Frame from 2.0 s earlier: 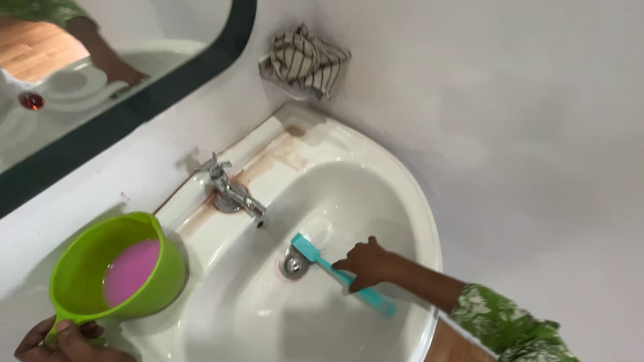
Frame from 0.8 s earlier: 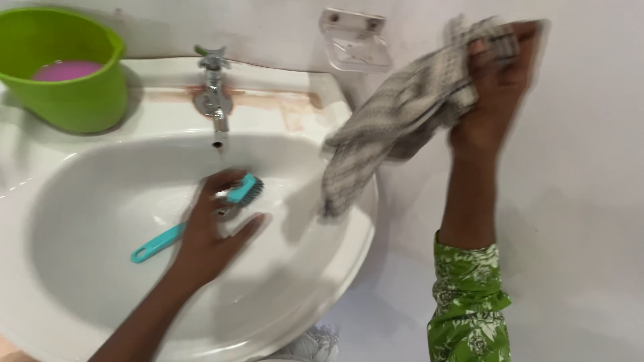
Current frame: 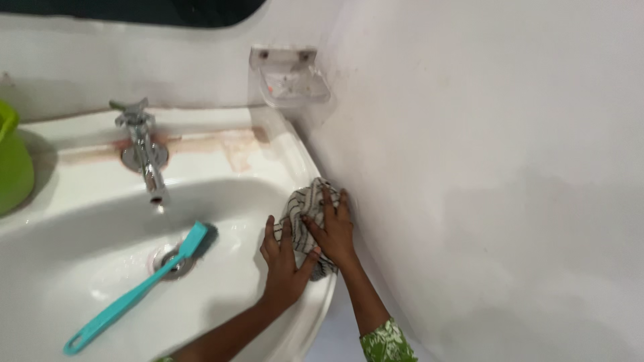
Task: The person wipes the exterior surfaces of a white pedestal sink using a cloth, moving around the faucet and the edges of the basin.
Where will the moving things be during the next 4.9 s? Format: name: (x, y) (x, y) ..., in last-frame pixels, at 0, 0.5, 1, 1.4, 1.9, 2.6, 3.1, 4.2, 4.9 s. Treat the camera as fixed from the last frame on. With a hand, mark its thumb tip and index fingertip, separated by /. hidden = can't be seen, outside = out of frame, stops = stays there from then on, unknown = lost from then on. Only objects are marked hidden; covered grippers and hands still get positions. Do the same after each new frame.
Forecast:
striped cloth: (307, 216) (286, 151) (292, 153) (301, 190) (275, 155) (303, 190) (309, 272) outside outside
left hand: (318, 249)/(288, 218) (310, 173)/(280, 133) (323, 194)/(294, 151) (330, 241)/(311, 193) (303, 176)/(269, 139) (341, 239)/(314, 192) (327, 337)/(317, 287) outside outside
right hand: (305, 220)/(325, 190) (282, 136)/(287, 122) (292, 150)/(301, 135) (304, 192)/(322, 174) (274, 144)/(286, 128) (307, 190)/(317, 164) (312, 273)/(322, 245) outside outside

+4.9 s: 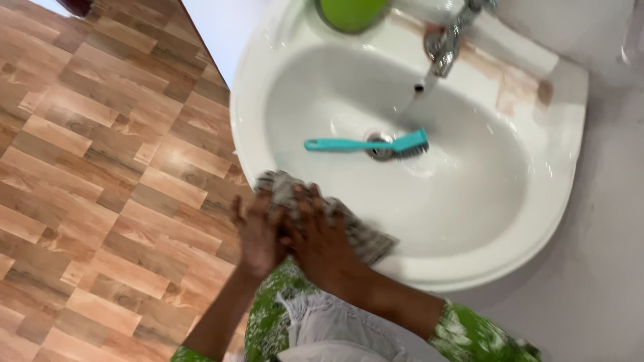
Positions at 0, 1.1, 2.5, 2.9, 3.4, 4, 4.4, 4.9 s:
striped cloth: (317, 214) (267, 73) (326, 35) (288, 48) (318, 26) (298, 28) (284, 32) (297, 19)
green plastic mug: (352, 13) (352, 13) (522, 14) (533, 60) (534, 49) (540, 65) stops
left hand: (289, 224)/(285, 209) (232, 63)/(240, 62) (329, 39)/outside (288, 60)/(276, 7) (333, 23)/outside (312, 43)/outside (298, 54)/(283, 9) (314, 43)/(324, 8)
right hand: (289, 249)/(283, 210) (238, 117)/(239, 63) (497, 44)/(530, 27) (504, 92)/(531, 82) (516, 75)/(545, 66) (318, 68)/(327, 12) (308, 59)/(310, 18) (319, 57)/(329, 30)

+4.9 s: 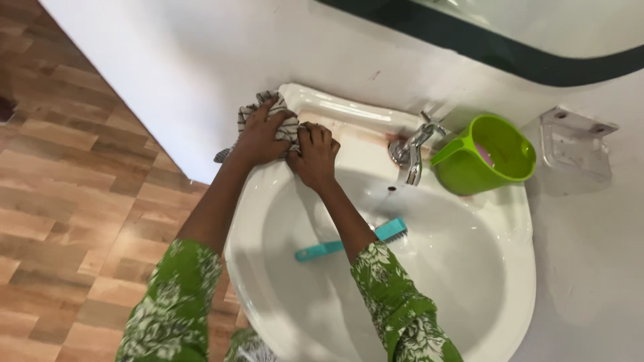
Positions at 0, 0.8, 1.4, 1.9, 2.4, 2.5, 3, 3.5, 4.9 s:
striped cloth: (267, 123) (237, 191) (280, 103) (357, 132) (326, 130) (322, 131) (349, 140) (322, 148) (344, 138)
left hand: (286, 144)/(292, 112) (254, 203)/(231, 173) (302, 114)/(296, 84) (387, 153)/(373, 119) (342, 158)/(332, 125) (340, 154)/(327, 122) (365, 167)/(366, 133) (323, 165)/(327, 142) (361, 181)/(354, 134)
right hand: (292, 153)/(299, 128) (266, 191)/(248, 179) (318, 115)/(312, 99) (383, 135)/(381, 119) (342, 154)/(341, 127) (344, 154)/(339, 125) (369, 157)/(374, 136) (333, 161)/(338, 145) (371, 160)/(369, 133)

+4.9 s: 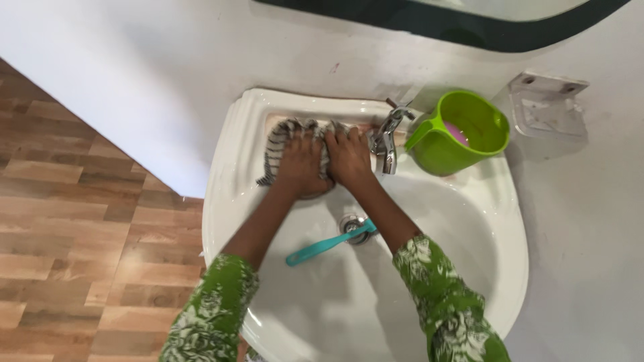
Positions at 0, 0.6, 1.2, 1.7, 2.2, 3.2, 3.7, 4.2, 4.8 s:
striped cloth: (307, 143) (311, 137) (224, 212) (234, 181) (230, 255) (253, 136) (235, 206) (285, 314) (237, 217)
left hand: (330, 182)/(316, 137) (323, 184)/(317, 127) (242, 241)/(232, 215) (254, 199)/(208, 156) (253, 277)/(204, 243) (268, 152)/(242, 101) (250, 229)/(228, 185) (310, 323)/(275, 301) (259, 224)/(207, 186)
right hand: (336, 159)/(330, 134) (326, 169)/(329, 127) (248, 234)/(228, 197) (230, 180)/(216, 158) (239, 266)/(201, 237) (271, 129)/(250, 101) (257, 210)/(244, 181) (306, 307)/(281, 293) (231, 197)/(218, 185)

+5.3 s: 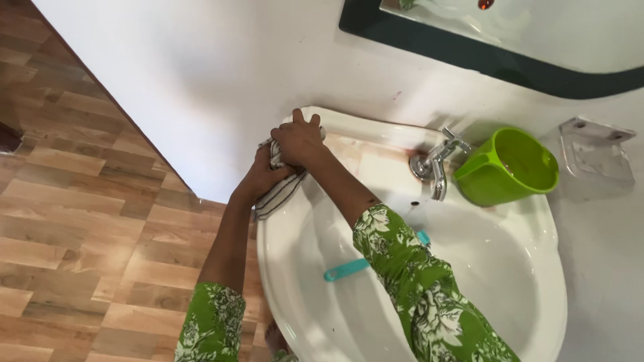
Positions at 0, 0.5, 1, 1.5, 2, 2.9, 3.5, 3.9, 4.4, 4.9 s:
striped cloth: (282, 166) (271, 237) (366, 354) (309, 311) (270, 159) (277, 234) outside outside (290, 334) outside
left hand: (297, 172)/(275, 144) (293, 246)/(248, 210) (404, 359)/(352, 331) (324, 318)/(294, 289) (264, 167)/(254, 144) (248, 245)/(269, 226) outside outside (272, 361)/(261, 337) outside
right hand: (290, 154)/(280, 141) (286, 235)/(258, 212) (401, 335)/(362, 327) (331, 350)/(314, 294) (262, 182)/(267, 149) (264, 268)/(251, 235) outside outside outside/(273, 347) outside

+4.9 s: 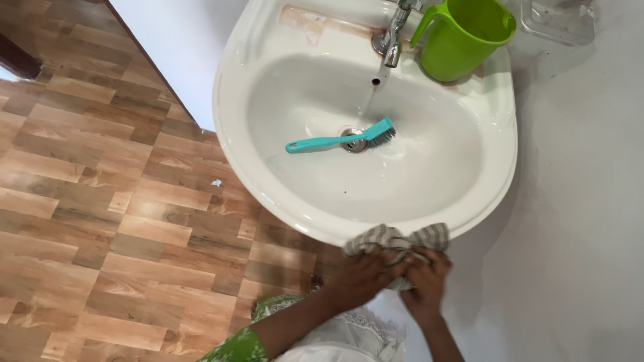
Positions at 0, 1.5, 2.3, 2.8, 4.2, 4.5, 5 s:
striped cloth: (397, 248) (437, 222) (309, 212) (395, 234) (471, 145) (464, 100) (463, 105)
left hand: (382, 279)/(404, 260) (437, 251)/(440, 219) (312, 249)/(309, 198) (388, 279)/(395, 243) (477, 177)/(471, 139) (476, 123)/(463, 87) (479, 114)/(465, 81)
right hand: (401, 273)/(405, 271) (434, 235)/(440, 226) (306, 229)/(305, 211) (394, 242)/(389, 230) (488, 140)/(482, 123) (471, 107)/(478, 78) (471, 107)/(478, 83)

